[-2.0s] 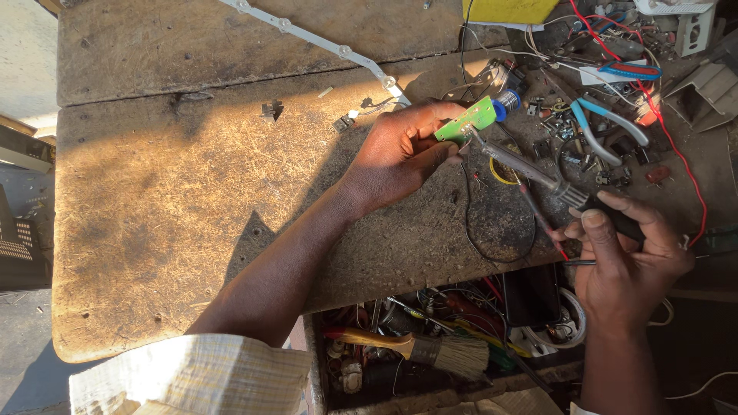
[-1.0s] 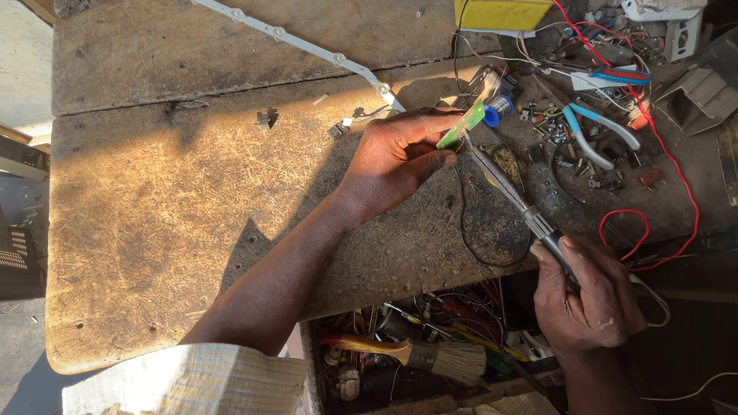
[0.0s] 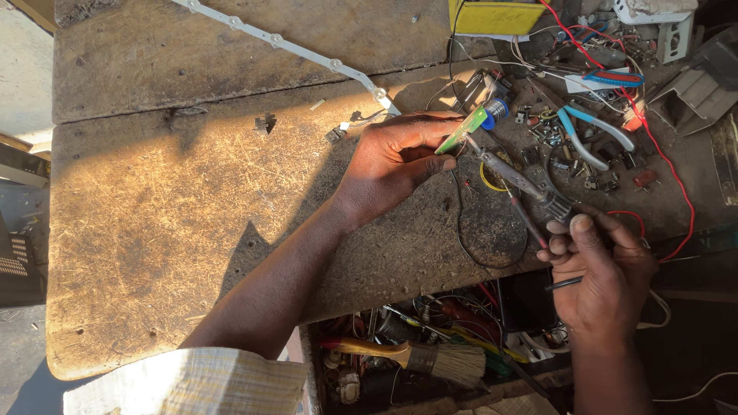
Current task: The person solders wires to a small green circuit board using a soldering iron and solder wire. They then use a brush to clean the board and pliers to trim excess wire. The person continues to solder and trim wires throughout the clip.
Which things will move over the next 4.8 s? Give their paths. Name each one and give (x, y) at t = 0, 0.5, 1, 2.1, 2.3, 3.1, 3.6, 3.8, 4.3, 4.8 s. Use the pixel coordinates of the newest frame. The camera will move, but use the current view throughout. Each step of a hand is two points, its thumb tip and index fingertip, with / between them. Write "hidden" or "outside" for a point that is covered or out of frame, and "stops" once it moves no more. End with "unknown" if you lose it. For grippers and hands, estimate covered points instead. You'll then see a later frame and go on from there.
small green circuit board: (462, 130) (464, 130) (462, 128) (468, 135) (466, 134) (467, 145) (471, 154) (486, 176) (473, 148) (473, 150)
soldering iron with black handle: (555, 205) (556, 200) (549, 206) (597, 212) (590, 210) (587, 205) (595, 190) (545, 216) (610, 213) (590, 210)
left hand: (448, 166)/(468, 125) (451, 166)/(465, 124) (450, 163)/(459, 124) (451, 171)/(470, 131) (452, 167)/(470, 127) (450, 165)/(472, 143) (434, 169)/(466, 150) (451, 178)/(482, 162) (454, 167)/(476, 140) (454, 172)/(475, 143)
right hand: (583, 220)/(577, 214) (589, 211)/(585, 212) (583, 215)/(575, 218) (630, 232)/(630, 223) (616, 229)/(616, 220) (611, 221)/(610, 213) (630, 198)/(630, 193) (596, 215)/(593, 202) (641, 230)/(639, 225) (620, 223)/(615, 218)

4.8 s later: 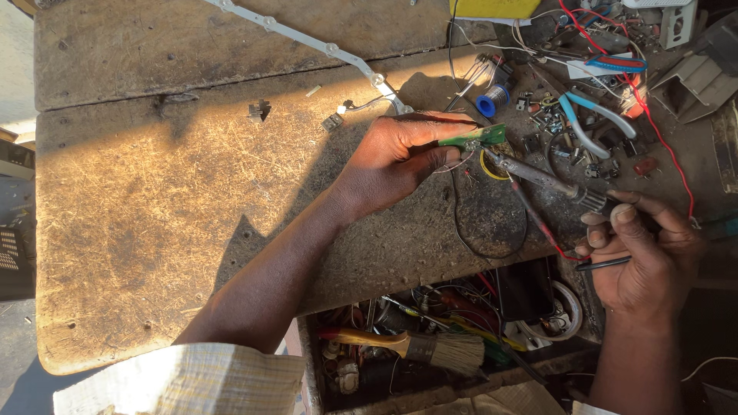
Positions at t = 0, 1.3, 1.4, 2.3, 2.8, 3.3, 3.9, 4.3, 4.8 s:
small green circuit board: (474, 137) (473, 138) (474, 140) (478, 131) (489, 150) (492, 148) (485, 150) (463, 144) (464, 142)
soldering iron with black handle: (590, 198) (610, 198) (606, 205) (596, 118) (590, 100) (581, 104) (570, 108) (565, 105) (636, 188)
left hand: (454, 160)/(476, 130) (454, 158)/(474, 136) (456, 158)/(478, 136) (455, 146)/(475, 125) (460, 167)/(482, 144) (468, 175)/(484, 127) (462, 173)/(474, 138) (456, 153)/(470, 130) (451, 145)/(467, 129)
right hand: (621, 210)/(615, 206) (650, 210)/(634, 213) (647, 216)/(632, 220) (520, 174)/(558, 166) (507, 153)/(542, 147) (507, 151)/(530, 154) (496, 158)/(523, 157) (522, 147)/(527, 148) (657, 211)/(679, 192)

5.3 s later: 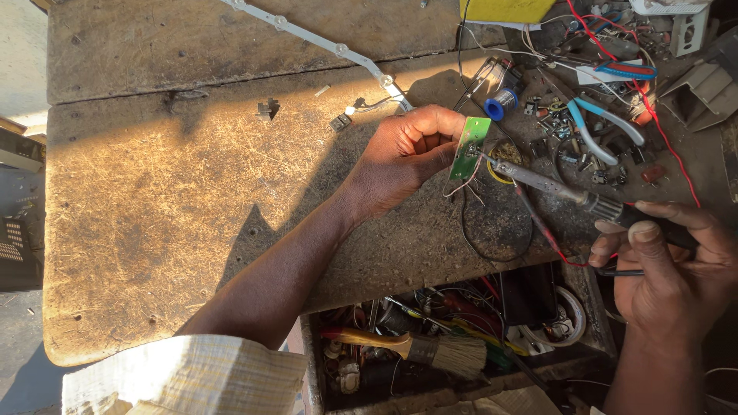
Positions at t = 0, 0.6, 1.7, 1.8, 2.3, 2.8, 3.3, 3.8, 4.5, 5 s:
small green circuit board: (469, 148) (471, 151) (469, 164) (468, 163) (465, 167) (465, 166) (462, 160) (460, 153) (473, 136) (489, 152)
soldering iron with black handle: (604, 207) (604, 203) (609, 188) (608, 187) (610, 190) (610, 201) (602, 200) (597, 202) (661, 186) (616, 131)
left hand: (459, 151)/(473, 139) (461, 155)/(477, 141) (455, 168)/(470, 155) (455, 168)/(469, 156) (455, 171)/(467, 162) (458, 168)/(468, 159) (457, 162)/(451, 149) (455, 158)/(457, 151) (457, 141)/(475, 120) (471, 162)/(485, 126)
right hand: (641, 222)/(642, 216) (637, 216)/(640, 212) (643, 193)/(645, 191) (641, 191)/(643, 190) (643, 194)/(654, 187) (642, 209)/(657, 204) (639, 208)/(652, 199) (631, 214)/(648, 207) (703, 226)/(696, 213) (521, 190)/(563, 173)

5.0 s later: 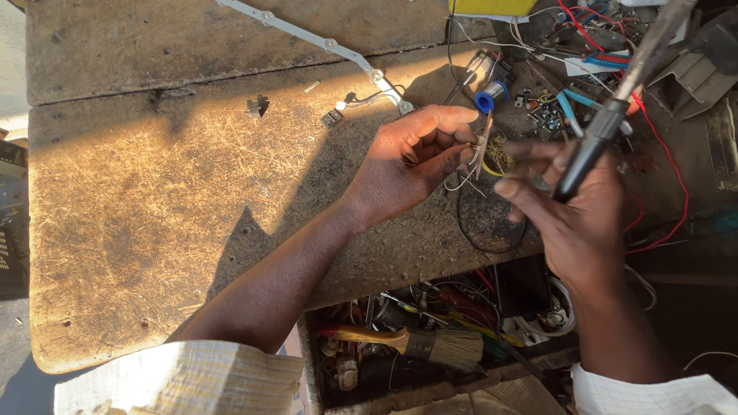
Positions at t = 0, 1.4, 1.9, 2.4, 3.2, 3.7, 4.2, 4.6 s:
small green circuit board: (483, 144) (471, 139) (465, 133) (464, 134) (464, 133) (461, 131) stops
soldering iron with black handle: (608, 120) (560, 110) (631, 188) (581, 218) (571, 220) (548, 229) (542, 232) (533, 231)
left hand: (466, 154)/(479, 118) (461, 155)/(474, 122) (453, 140)/(471, 119) (454, 143)/(470, 123) (452, 142)/(469, 123) stops
right hand: (516, 181)/(556, 163) (486, 160)/(517, 146) (646, 212)/(668, 193) (604, 235)/(617, 230) (595, 239)/(613, 228) (560, 258)/(567, 246) (542, 264)/(557, 248) (533, 263)/(550, 245)

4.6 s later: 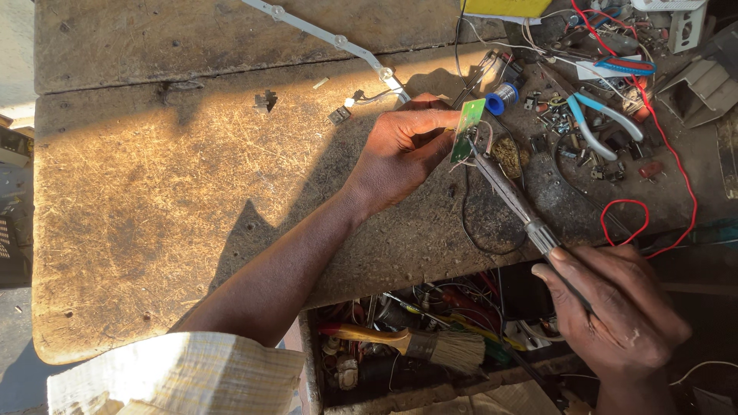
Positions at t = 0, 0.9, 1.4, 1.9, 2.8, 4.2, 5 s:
small green circuit board: (467, 131) (440, 112) (441, 116) (467, 138) hidden (573, 11) (573, 11)
soldering iron with black handle: (542, 236) (706, 224) (736, 172) (697, 157) stops
small yellow electronic component: hidden (421, 114) (416, 108) (441, 118) (457, 121) (470, 128) (472, 129)
left hand: (459, 140)/(477, 118) (432, 120)/(444, 98) (421, 110)/(434, 84) (449, 127)/(466, 101) (460, 133)/(456, 106) (466, 134)/(476, 117) (463, 141)/(479, 116)
right hand: (539, 269)/(558, 251) (718, 260)/outside outside (508, 195)/(546, 158) outside (485, 135)/(480, 128) (476, 140)/(482, 127)

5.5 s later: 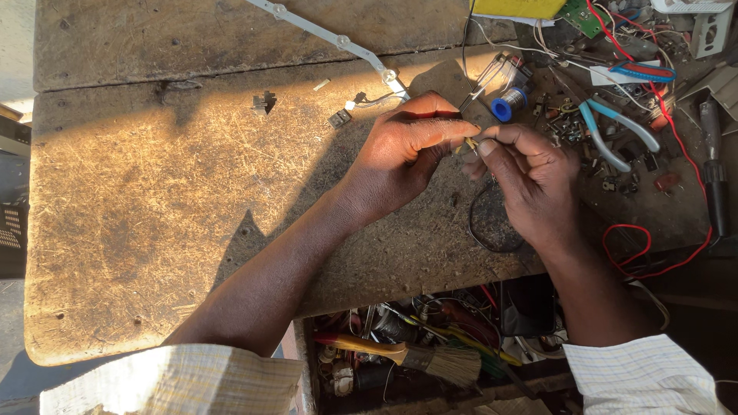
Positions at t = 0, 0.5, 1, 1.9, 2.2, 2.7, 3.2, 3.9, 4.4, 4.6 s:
small yellow electronic component: (470, 144) (473, 141) (477, 143) (469, 130) (473, 131) (469, 127) (466, 131) (470, 141) (471, 146) (460, 130)
left hand: (458, 149)/(479, 129) (463, 141)/(479, 125) (468, 149)/(482, 124) (457, 127)/(462, 114) (461, 141)/(466, 133) (459, 139)/(463, 124) (457, 143)/(464, 134) (461, 152)/(466, 140) (461, 153)/(469, 141) (451, 138)/(457, 130)
right hand: (486, 146)/(480, 137) (486, 147)/(479, 144) (486, 147)/(486, 142) (480, 151)/(474, 137) (484, 143)/(481, 137) (468, 157)/(472, 142) (474, 154)/(478, 139) (480, 147)/(479, 128) (480, 145)/(479, 136) (540, 122)/(543, 97)

